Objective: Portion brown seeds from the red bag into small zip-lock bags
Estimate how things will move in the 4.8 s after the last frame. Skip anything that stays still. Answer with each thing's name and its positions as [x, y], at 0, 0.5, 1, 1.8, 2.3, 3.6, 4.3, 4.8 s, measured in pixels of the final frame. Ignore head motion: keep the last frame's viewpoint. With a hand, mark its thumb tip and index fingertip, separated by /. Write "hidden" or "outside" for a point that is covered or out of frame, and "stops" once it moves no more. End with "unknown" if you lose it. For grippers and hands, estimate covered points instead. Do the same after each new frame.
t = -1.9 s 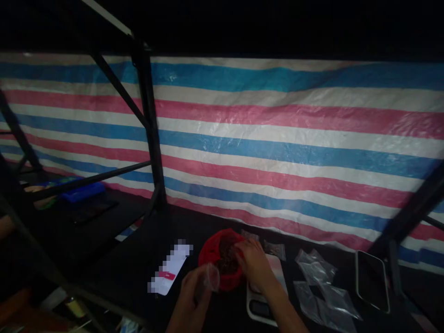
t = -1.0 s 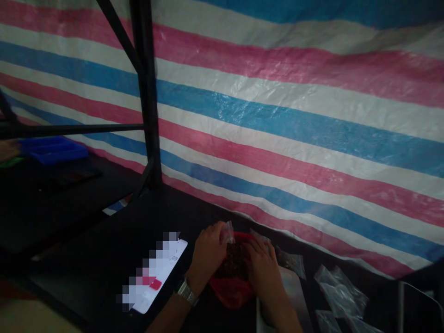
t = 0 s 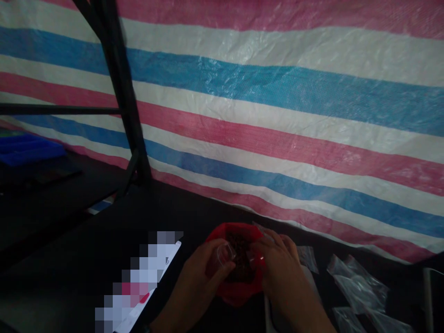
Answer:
small clear zip-lock bag: [221, 256] [220, 255] [215, 248] [219, 253] [217, 247] [203, 240] [216, 247] [212, 246]
small clear plastic scoop cup: [255, 259] hidden hidden [230, 245] [229, 240] hidden [226, 240] [233, 238]
left hand: [227, 260]/[226, 243] [226, 259]/[225, 244] [222, 246]/[223, 240] [221, 255]/[221, 238] [217, 251]/[219, 232] [208, 231]/[211, 229] [215, 248]/[221, 236] [214, 243]/[215, 232]
right hand: [268, 262]/[246, 248] [259, 270]/[242, 250] [240, 268]/[228, 252] [239, 251]/[228, 236] [240, 243]/[232, 229] [241, 253]/[228, 238] [239, 244]/[229, 230] [241, 243]/[231, 232]

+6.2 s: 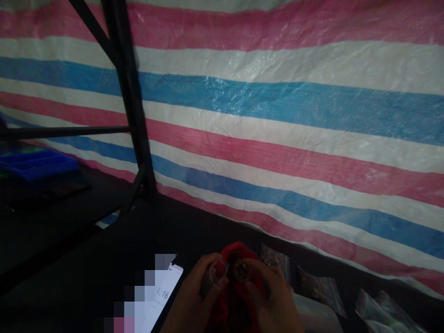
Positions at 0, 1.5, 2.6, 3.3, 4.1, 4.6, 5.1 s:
small clear zip-lock bag: [215, 275] [200, 272] [201, 269] [217, 280] [215, 278] [201, 272] [205, 291]
small clear plastic scoop cup: [241, 270] [251, 284] hidden [232, 276] [229, 273] [244, 284] [258, 294]
red bag of brown seeds: [234, 287] [234, 287] [226, 294] [233, 292] stops
left hand: [221, 271]/[221, 259] [209, 263]/[209, 260] [206, 258]/[211, 259] [223, 278]/[224, 264] [219, 278]/[227, 251] [213, 266]/[203, 238] [213, 299]/[214, 261]
right hand: [251, 281]/[241, 263] [267, 292]/[245, 273] [247, 294]/[233, 273] [243, 287]/[229, 265] [237, 279]/[226, 257] [248, 284]/[238, 274] [269, 306]/[246, 288]

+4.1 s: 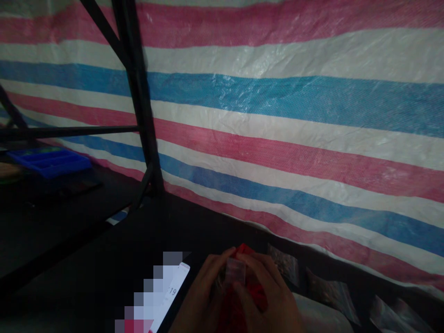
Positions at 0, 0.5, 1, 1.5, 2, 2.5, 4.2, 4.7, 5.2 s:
small clear zip-lock bag: [221, 277] [208, 270] [212, 290] [198, 277] [216, 282] [218, 282] [270, 308] [276, 306] [266, 304]
small clear plastic scoop cup: [236, 272] [251, 284] [265, 295] [259, 284] [252, 272] [228, 274] hidden hidden hidden
red bag of brown seeds: [240, 292] [240, 292] [240, 295] [231, 286] [240, 288] stops
left hand: [226, 277]/[233, 250] [220, 265]/[209, 237] [220, 297]/[221, 260] [218, 274]/[215, 252] [232, 276]/[231, 265] [231, 286]/[230, 265] unknown
right hand: [244, 279]/[233, 256] [255, 284]/[245, 273] [277, 308]/[253, 288] [254, 313]/[231, 286] [259, 284]/[247, 262] [243, 290]/[219, 265] [294, 300]/[292, 312] [292, 296]/[281, 304] [282, 285]/[273, 287]

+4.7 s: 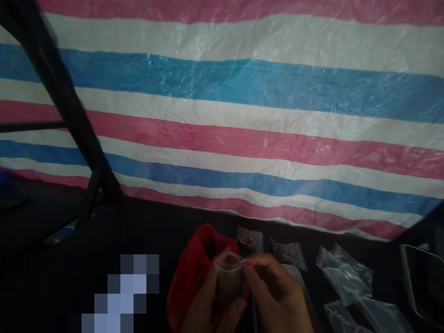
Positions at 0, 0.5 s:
right hand: [240, 265]/[236, 275] [237, 258]/[232, 262]

